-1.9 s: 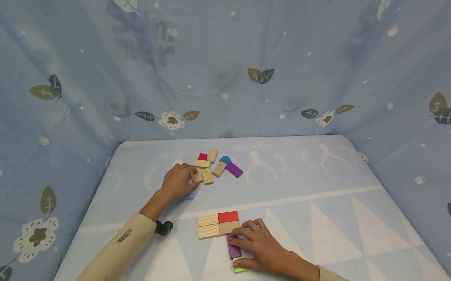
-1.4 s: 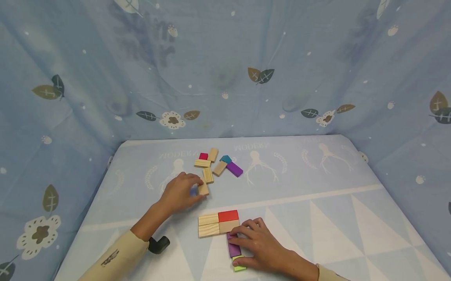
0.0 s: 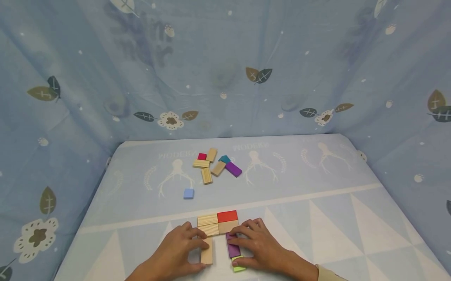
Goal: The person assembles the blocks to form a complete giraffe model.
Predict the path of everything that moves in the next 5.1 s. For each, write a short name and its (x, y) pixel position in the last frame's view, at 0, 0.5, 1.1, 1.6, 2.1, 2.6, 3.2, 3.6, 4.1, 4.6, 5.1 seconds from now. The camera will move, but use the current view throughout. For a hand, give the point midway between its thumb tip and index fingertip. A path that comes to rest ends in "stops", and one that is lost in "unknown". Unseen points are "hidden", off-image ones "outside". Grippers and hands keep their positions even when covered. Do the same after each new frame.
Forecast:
light blue square block: (189, 194) (189, 194) (189, 194) (189, 194) (189, 194) (188, 192) (196, 207) (207, 239) (207, 267) (206, 274) (207, 273)
left hand: (206, 260) (205, 259) (206, 256) (196, 222) (188, 191) (188, 194) (197, 212) (207, 242) (209, 270) (210, 278) (212, 276)

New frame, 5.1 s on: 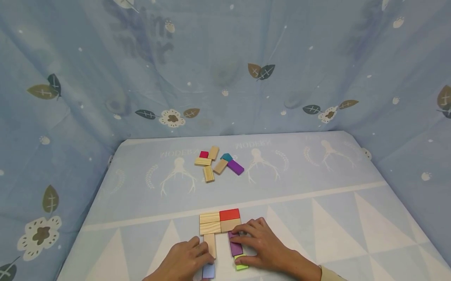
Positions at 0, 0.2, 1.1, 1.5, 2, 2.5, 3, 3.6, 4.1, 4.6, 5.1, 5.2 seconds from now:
left hand: (214, 275) (215, 277) (213, 264) (209, 246) (213, 267) (212, 270) (210, 262) stops
right hand: (229, 252) (229, 253) (230, 253) (230, 252) (230, 252) (230, 253) (230, 252) (230, 252) (230, 253) (231, 207) (234, 169) (234, 169)

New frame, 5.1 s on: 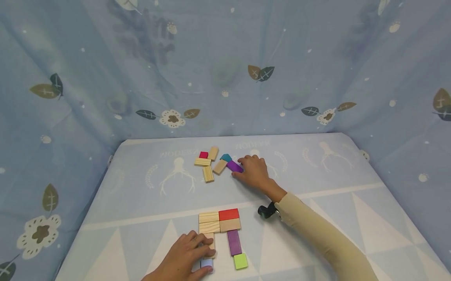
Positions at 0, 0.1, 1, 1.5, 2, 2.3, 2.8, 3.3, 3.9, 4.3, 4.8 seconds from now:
purple rectangular block: (235, 167) (235, 167) (248, 189) (248, 199) (246, 202) stops
smooth tan wooden block: (220, 167) (220, 167) (220, 167) (220, 167) (220, 167) (220, 167) (220, 167) (220, 167) (219, 166) (232, 168) (233, 168)
right hand: (233, 169) (234, 170) (249, 189) (246, 196) (244, 200) (243, 200) (242, 201) (236, 185) (218, 171) (231, 170) (232, 168)

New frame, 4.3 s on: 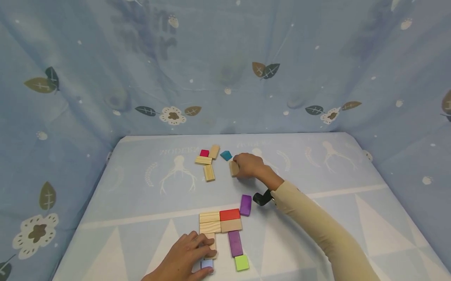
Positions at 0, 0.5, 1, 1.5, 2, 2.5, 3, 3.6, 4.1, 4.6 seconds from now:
smooth tan wooden block: (233, 168) (235, 167) (240, 182) (242, 184) (242, 185) (242, 185) hidden hidden (245, 186) (245, 186)
striped-grain wooden block: (209, 173) (209, 173) (209, 173) (209, 173) (209, 173) (209, 173) (209, 173) (211, 166) (238, 163) (239, 166)
right hand: (232, 170) (234, 168) (238, 175) (240, 181) (241, 182) (240, 182) (210, 171) (211, 169) (236, 163) (237, 167)

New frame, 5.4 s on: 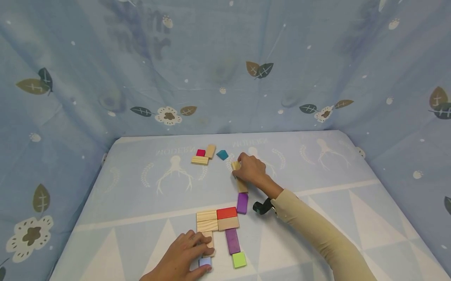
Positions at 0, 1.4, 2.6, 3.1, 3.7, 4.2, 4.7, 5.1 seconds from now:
striped-grain wooden block: (200, 161) (197, 168) (232, 151) (232, 152) (232, 153) (234, 156) stops
small crimson square block: (201, 153) (201, 153) (201, 153) (201, 153) (201, 153) (199, 154) (219, 136) (233, 139)
right hand: (234, 167) (198, 168) (229, 151) (229, 152) (228, 150) (196, 154) (214, 136) (229, 142)

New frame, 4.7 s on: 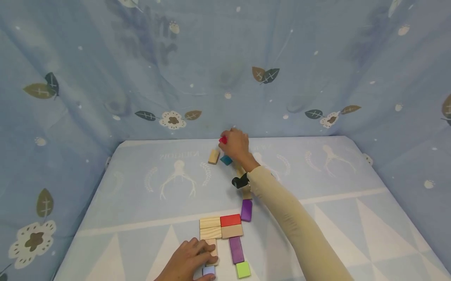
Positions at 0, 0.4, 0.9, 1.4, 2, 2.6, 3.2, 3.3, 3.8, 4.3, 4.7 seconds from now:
small crimson square block: (223, 140) (238, 144) (237, 147) hidden hidden (236, 151) stops
teal angular block: (226, 160) (226, 160) (226, 160) (226, 160) (223, 160) (241, 143) (244, 148) stops
right hand: (218, 140) (233, 147) (233, 150) (224, 148) (217, 160) (240, 144) (244, 150) (245, 150) (244, 146) stops

